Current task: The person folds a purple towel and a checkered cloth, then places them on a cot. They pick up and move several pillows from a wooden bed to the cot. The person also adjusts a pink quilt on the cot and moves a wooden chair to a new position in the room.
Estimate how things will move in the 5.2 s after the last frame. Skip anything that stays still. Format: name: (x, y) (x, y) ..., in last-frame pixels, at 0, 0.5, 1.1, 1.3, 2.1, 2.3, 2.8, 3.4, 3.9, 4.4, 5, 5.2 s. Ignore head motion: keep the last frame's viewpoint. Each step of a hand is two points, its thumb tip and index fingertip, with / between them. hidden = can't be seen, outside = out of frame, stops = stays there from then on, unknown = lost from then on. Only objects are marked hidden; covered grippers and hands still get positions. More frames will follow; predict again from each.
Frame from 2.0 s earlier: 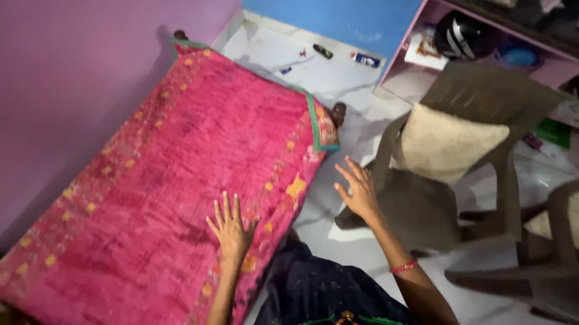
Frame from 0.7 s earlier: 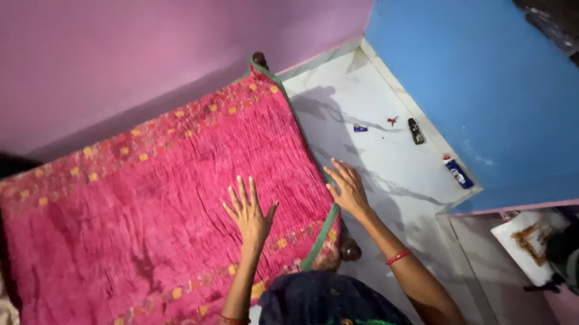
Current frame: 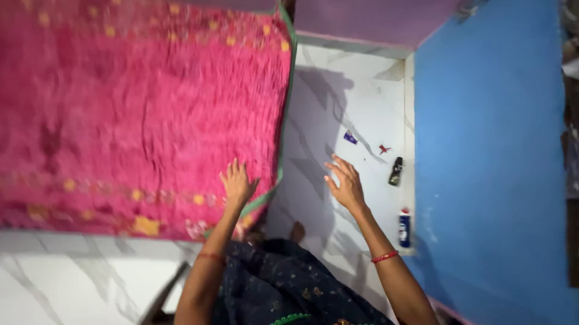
wooden cot with woven straps: (131, 122) (131, 122) (131, 122) (131, 122) (131, 122) (275, 136) (270, 133) (266, 132) (267, 131) (266, 131) (263, 129) (261, 129)
pink quilt with green border: (136, 117) (152, 139) (155, 134) (158, 136) (195, 124) (195, 124) (195, 124) (183, 120) (176, 121) (179, 122) (183, 127) (184, 122)
left hand: (260, 180)/(243, 161) (275, 195)/(260, 187) (196, 202)/(185, 206) (216, 183)/(204, 188) (251, 160)/(241, 180) (247, 168)/(248, 180) (250, 171)/(254, 181) (254, 168)/(254, 182) stops
right hand: (327, 178)/(327, 165) (338, 177)/(334, 168) (284, 131)/(280, 126) (272, 122)/(270, 117) (254, 123)/(254, 115) (254, 122)/(259, 120) (259, 120)/(262, 118) (257, 120)/(262, 118) (261, 121)/(260, 114) (259, 120)/(263, 117) (262, 120)/(265, 116) (264, 118)/(262, 116)

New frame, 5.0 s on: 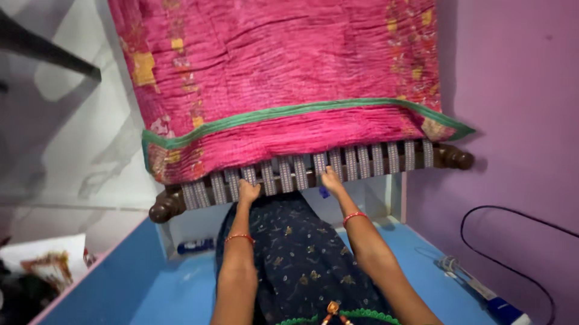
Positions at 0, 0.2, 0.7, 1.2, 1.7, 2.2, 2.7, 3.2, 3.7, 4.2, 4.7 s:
wooden cot with woven straps: (308, 172) (306, 169) (300, 168) outside stops
pink quilt with green border: (285, 68) (291, 67) (290, 62) outside stops
left hand: (263, 181)/(245, 176) (260, 180)/(242, 176) (261, 177)/(245, 177) (209, 171)/(183, 159) (9, 239)/outside outside outside outside unknown
right hand: (318, 168)/(324, 167) (321, 171)/(323, 164) (319, 168)/(320, 166) (282, 152)/(282, 126) (69, 207)/(38, 176) outside outside outside outside outside outside

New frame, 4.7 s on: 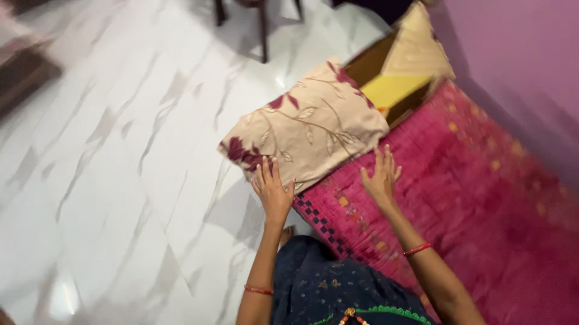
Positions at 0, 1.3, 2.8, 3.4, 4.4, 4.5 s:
wooden cot with woven straps: (425, 208) (381, 232) (371, 226) (377, 230) (366, 128) (366, 128)
pink quilt with green border: (452, 217) (413, 259) (406, 252) (412, 261) (333, 90) (333, 90)
left hand: (294, 182)/(275, 159) (307, 198)/(309, 205) (292, 196)/(299, 200) (300, 199)/(299, 205) (311, 262)/(318, 227) (302, 260)/(305, 224)
right hand: (363, 170)/(377, 147) (386, 296)/(371, 295) (388, 297)/(375, 283) (380, 290)/(363, 283) (371, 296)/(395, 287) (365, 295)/(390, 286)

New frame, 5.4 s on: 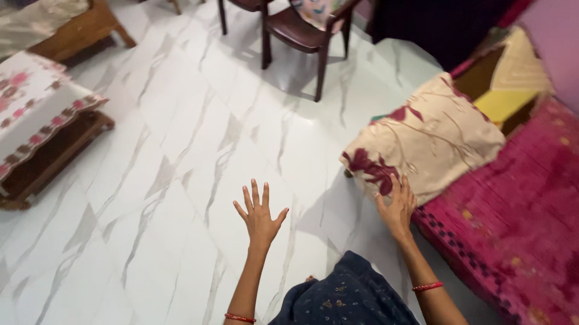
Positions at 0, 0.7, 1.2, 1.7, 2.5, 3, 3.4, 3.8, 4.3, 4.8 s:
pink floral pillow: (318, 11) (318, 11) (318, 11) (318, 11) (318, 11) (318, 11) (318, 11) (318, 11) outside outside
left hand: (287, 210)/(265, 184) (250, 123)/(227, 107) (229, 77)/(207, 63) (221, 30)/(204, 15) outside outside outside outside outside outside
right hand: (377, 195)/(393, 174) (344, 106)/(358, 88) (312, 59)/(323, 41) (304, 37)/(316, 23) outside outside outside outside outside outside

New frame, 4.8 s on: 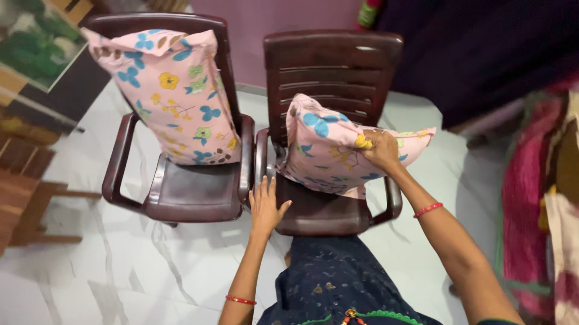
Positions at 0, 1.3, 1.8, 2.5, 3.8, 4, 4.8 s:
pink floral pillow: (339, 152) (471, 280) (499, 318) (520, 287) (563, 266) stops
left hand: (290, 202)/(271, 178) (438, 217)/(421, 225) (535, 244)/(504, 248) (566, 248)/(532, 233) (423, 266)/(403, 252) (371, 264)/(350, 256) (282, 192)/(264, 188)
right hand: (356, 146)/(360, 137) outside outside outside (504, 246)/(516, 234) (465, 237)/(474, 225) (388, 172)/(396, 166)

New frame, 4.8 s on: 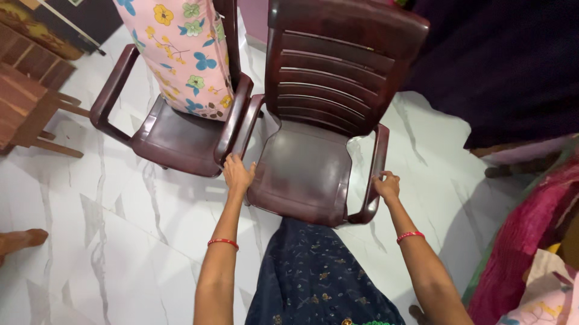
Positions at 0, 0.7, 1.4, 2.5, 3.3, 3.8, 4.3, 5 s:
maroon plastic armchair: (312, 140) (312, 144) (317, 148) (321, 268) outside outside outside outside
left hand: (254, 163)/(237, 154) (243, 145)/(232, 148) (257, 148)/(241, 148) (289, 181)/(282, 161) outside outside outside outside
right hand: (370, 174)/(382, 170) (368, 176)/(385, 182) (374, 184)/(388, 186) outside outside outside outside outside

